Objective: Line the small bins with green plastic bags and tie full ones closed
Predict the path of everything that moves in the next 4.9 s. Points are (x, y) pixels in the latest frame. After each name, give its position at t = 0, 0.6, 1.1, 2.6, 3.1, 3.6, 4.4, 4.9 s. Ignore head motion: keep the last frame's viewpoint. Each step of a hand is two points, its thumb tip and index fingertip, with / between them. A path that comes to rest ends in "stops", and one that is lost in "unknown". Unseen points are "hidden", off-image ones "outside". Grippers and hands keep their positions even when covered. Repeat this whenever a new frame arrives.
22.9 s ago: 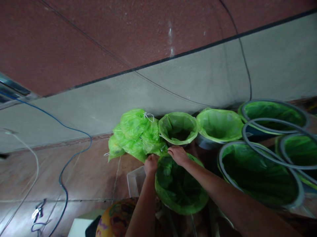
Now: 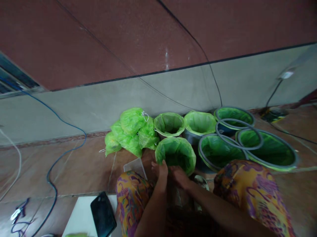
left hand: (162, 162)/(155, 164) (178, 178)/(181, 176) (174, 179)/(176, 179) (179, 187)/(178, 189) (184, 182)/(182, 177) (172, 179)/(173, 180) (176, 179)/(177, 181) (174, 181)/(175, 171)
right hand: (170, 174)/(168, 171) (194, 170)/(189, 172) (190, 174)/(188, 175) (192, 175)/(194, 176) (192, 167)/(187, 168) (190, 177)/(183, 176) (189, 175)/(186, 176) (196, 154)/(194, 153)

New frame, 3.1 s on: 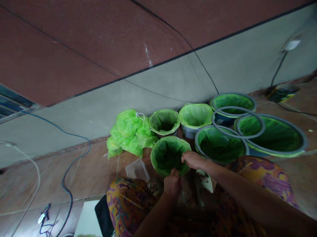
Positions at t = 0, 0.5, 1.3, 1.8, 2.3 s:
left hand: (180, 179)/(179, 174) (169, 177)/(171, 177) (173, 177)/(175, 178) (170, 179)/(171, 169) (175, 177)/(177, 176)
right hand: (188, 163)/(183, 164) (186, 174)/(180, 173) (186, 171)/(183, 172) (190, 150)/(190, 149) (187, 156)/(189, 153)

